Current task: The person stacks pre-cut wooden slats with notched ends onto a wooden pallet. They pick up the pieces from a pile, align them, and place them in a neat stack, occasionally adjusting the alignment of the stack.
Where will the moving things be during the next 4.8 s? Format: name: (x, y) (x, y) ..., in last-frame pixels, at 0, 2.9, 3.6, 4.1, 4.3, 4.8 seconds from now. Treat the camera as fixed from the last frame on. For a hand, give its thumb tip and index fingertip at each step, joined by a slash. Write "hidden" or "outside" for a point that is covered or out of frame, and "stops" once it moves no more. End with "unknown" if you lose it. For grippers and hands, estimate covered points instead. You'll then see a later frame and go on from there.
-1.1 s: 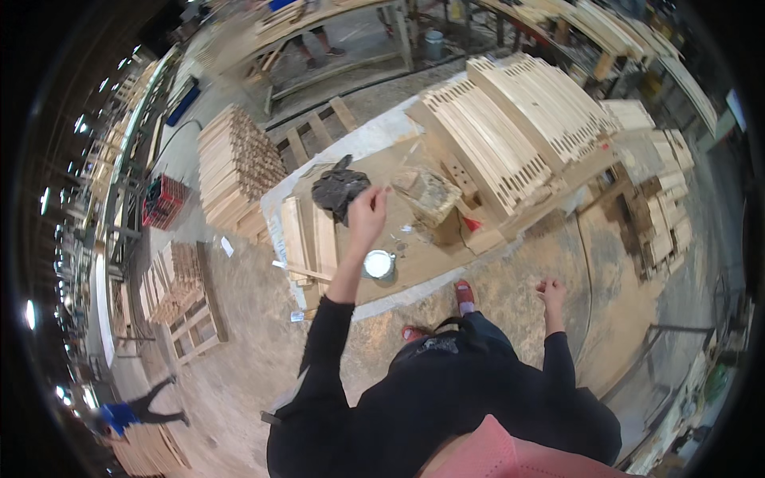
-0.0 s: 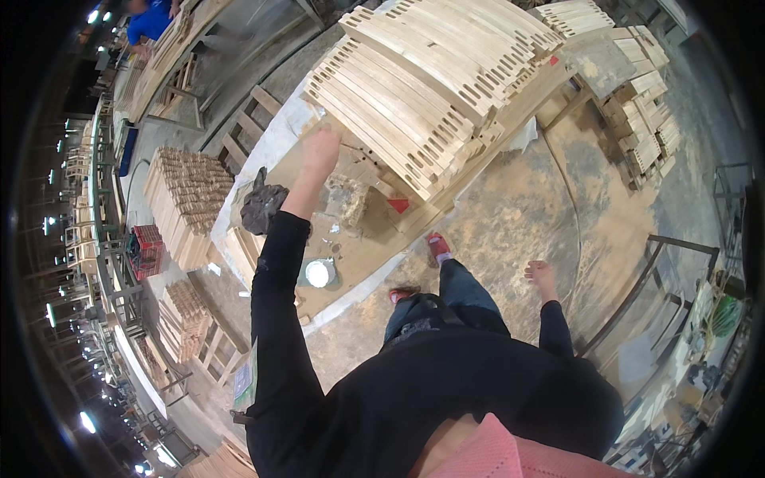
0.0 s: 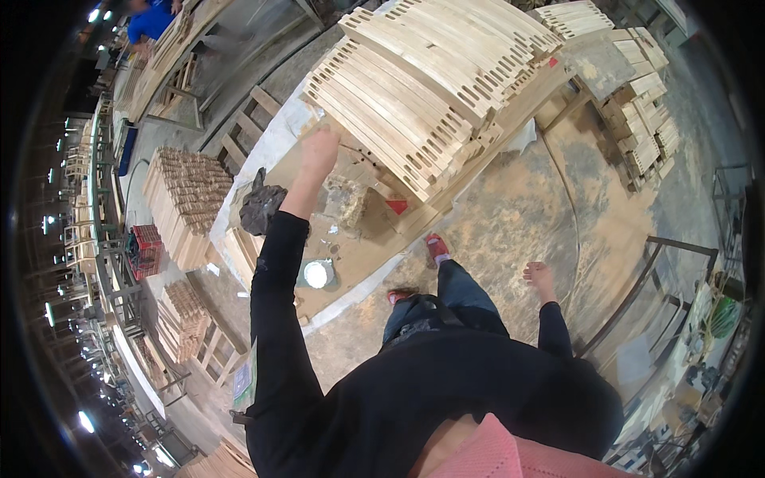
right hand: (528, 259)/(526, 261) (628, 311)/(621, 314) (665, 249)/(664, 249) (673, 196)/(673, 197) (664, 180)/(665, 183) (641, 153)/(648, 165)

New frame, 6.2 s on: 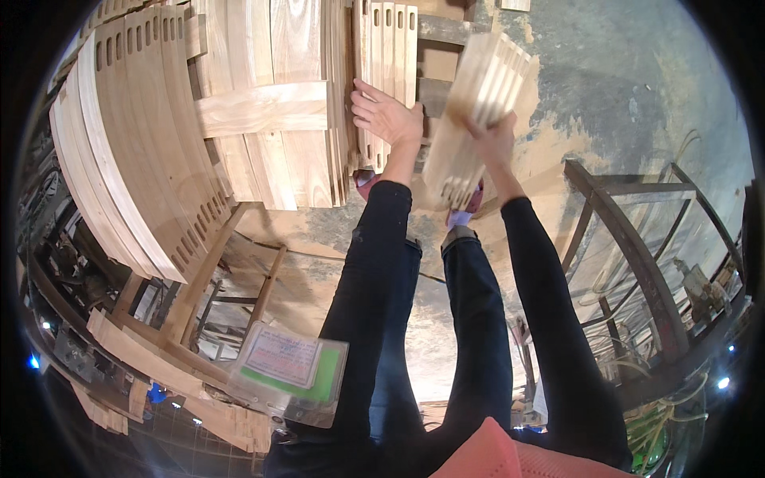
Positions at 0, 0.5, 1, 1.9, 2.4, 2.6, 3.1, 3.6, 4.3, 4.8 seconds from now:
bundle of slotted wooden slats: (480, 117) (551, 189) (658, 293) (210, 455) (196, 421) (191, 398) (201, 393) (204, 380) (197, 408) (198, 409)
bundle of slotted wooden slats: (387, 84) (383, 91) (509, 355) (217, 442) (218, 418) stops
left hand: (416, 101)/(352, 81) (413, 98)/(346, 79) (418, 382)/(451, 341) (215, 449)/(215, 440) (211, 416)/(215, 425) (209, 418)/(211, 424) (212, 427)/(213, 429) (215, 427)/(215, 430) (210, 430)/(213, 431) (218, 436)/(217, 436)
right hand: (461, 119)/(496, 112) (544, 192)/(565, 181) (673, 305)/(667, 251) (177, 460)/(182, 429) (189, 423)/(186, 407) (188, 402)/(173, 385) (188, 397)/(194, 380) (194, 380)/(186, 369) (190, 412)/(182, 404) (200, 417)/(196, 403)

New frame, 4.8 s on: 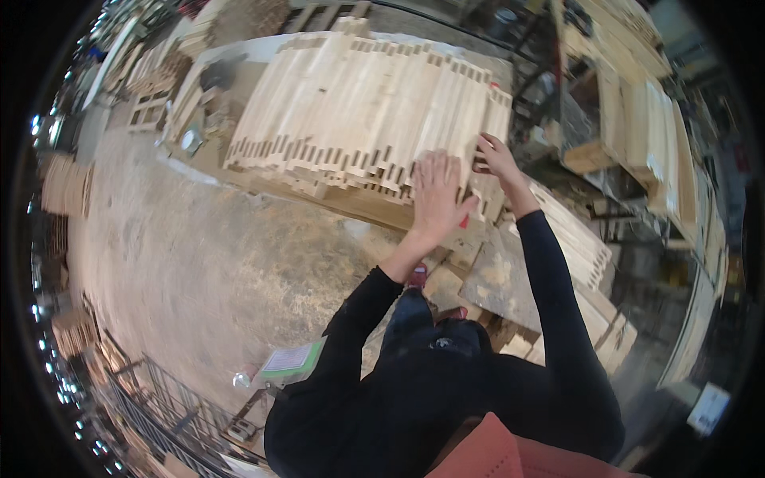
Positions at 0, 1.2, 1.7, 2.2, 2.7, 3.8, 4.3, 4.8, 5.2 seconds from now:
bundle of slotted wooden slats: (567, 245) (567, 245) (553, 256) (549, 261) (535, 276) (383, 176) (284, 82) (284, 93) (284, 86)
left hand: (472, 195)/(455, 157) (530, 258)/(551, 233) (531, 261)/(553, 234) (533, 263)/(554, 239) (522, 293)/(537, 259) (386, 211)/(358, 150) (294, 73)/(274, 64) (352, 54)/(319, 28) (547, 204)/(566, 176)
right hand: (477, 136)/(479, 135) (510, 369)/(510, 365) (499, 391)/(496, 388) (495, 393)/(491, 390) (495, 391)/(492, 388) (513, 328)/(511, 326) (489, 342)/(484, 344) (491, 328)/(488, 332) (476, 369)/(474, 366)

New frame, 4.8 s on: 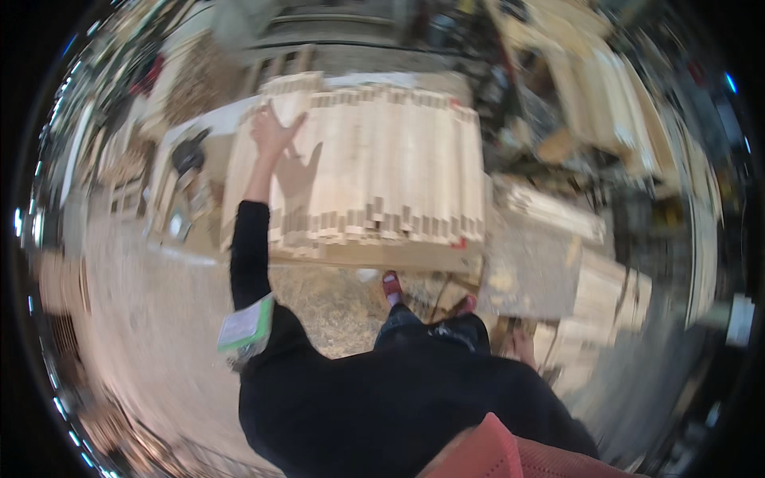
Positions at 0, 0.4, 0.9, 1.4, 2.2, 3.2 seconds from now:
bundle of slotted wooden slats: (555, 210) (555, 210) (551, 214) (564, 275) (199, 166) (263, 144)
left hand: (308, 114)/(268, 95) (530, 201)/(540, 169) (546, 225)/(554, 199) (557, 296)/(559, 264) (213, 166)/(183, 162) (363, 150)/(355, 117)
right hand: (511, 327)/(510, 331) (509, 368)/(506, 365) (501, 416)/(496, 416) (520, 369)/(516, 368) (503, 319)/(499, 321) (499, 349)/(498, 358)

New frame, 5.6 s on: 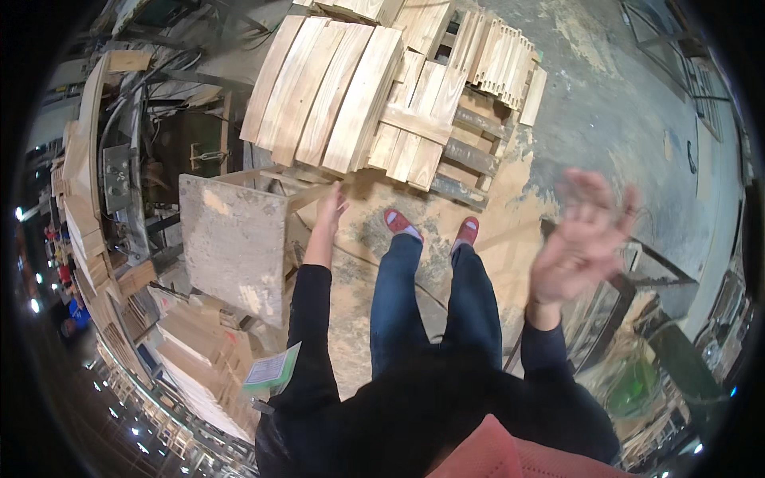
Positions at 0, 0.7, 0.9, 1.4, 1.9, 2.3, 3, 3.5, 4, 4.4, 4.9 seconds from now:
bundle of curved slotted wooden slats: (362, 99) (369, 109) (364, 114) (369, 114) (408, 126) (424, 134) (409, 116) (452, 148) (478, 159) stops
left hand: (336, 181)/(337, 186) (333, 149)/(333, 148) (327, 151)/(332, 146) (332, 153)/(334, 154) (391, 166)/(353, 160) (415, 179)/(381, 168) (424, 123)/(386, 98) (455, 144)/(448, 139) (487, 170)/(462, 142) (483, 172)/(470, 145) (484, 176)/(465, 148)
right hand: (626, 264)/(629, 180) (443, 181)/(442, 172) (436, 172)/(435, 164) (439, 168)/(436, 161) (445, 159)/(445, 151) (455, 146)/(459, 136) (508, 140)/(509, 133) (535, 152)/(534, 145) (548, 159)/(549, 154) (543, 159)/(542, 152) (539, 162)/(538, 155)

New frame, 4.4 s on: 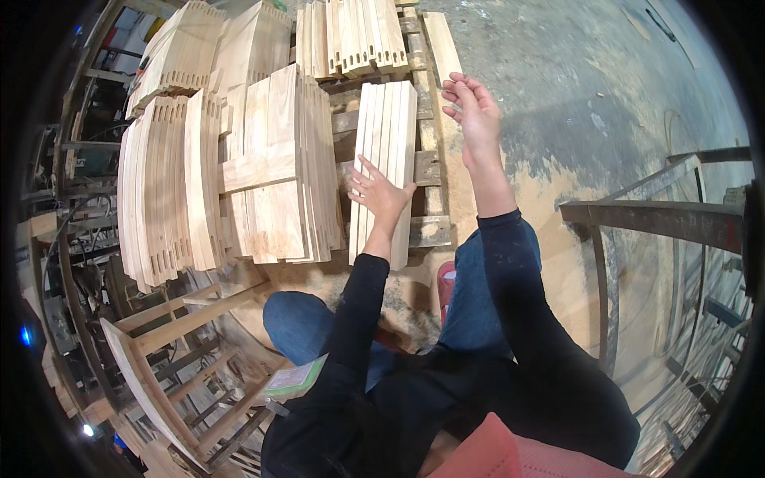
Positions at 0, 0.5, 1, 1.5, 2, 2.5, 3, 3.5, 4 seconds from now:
bundle of curved slotted wooden slats: (384, 170) (390, 175) (397, 176) (391, 176) (369, 175) (377, 170) (377, 171) (378, 203) (364, 225)
left hand: (410, 184)/(355, 154) (412, 189)/(356, 163) (429, 186)/(363, 164) (412, 182)/(355, 156) (371, 165)/(354, 146) (403, 183)/(352, 152) (400, 180)/(344, 152) (343, 184)/(368, 171) (308, 230)/(332, 209)
right hand: (459, 82)/(452, 75) (447, 88)/(438, 79) (445, 87)/(436, 79) (456, 85)/(448, 78) (462, 84)/(452, 77) (442, 81)/(434, 74) (437, 86)/(429, 81) (416, 123)/(402, 137) (399, 125)/(361, 136)

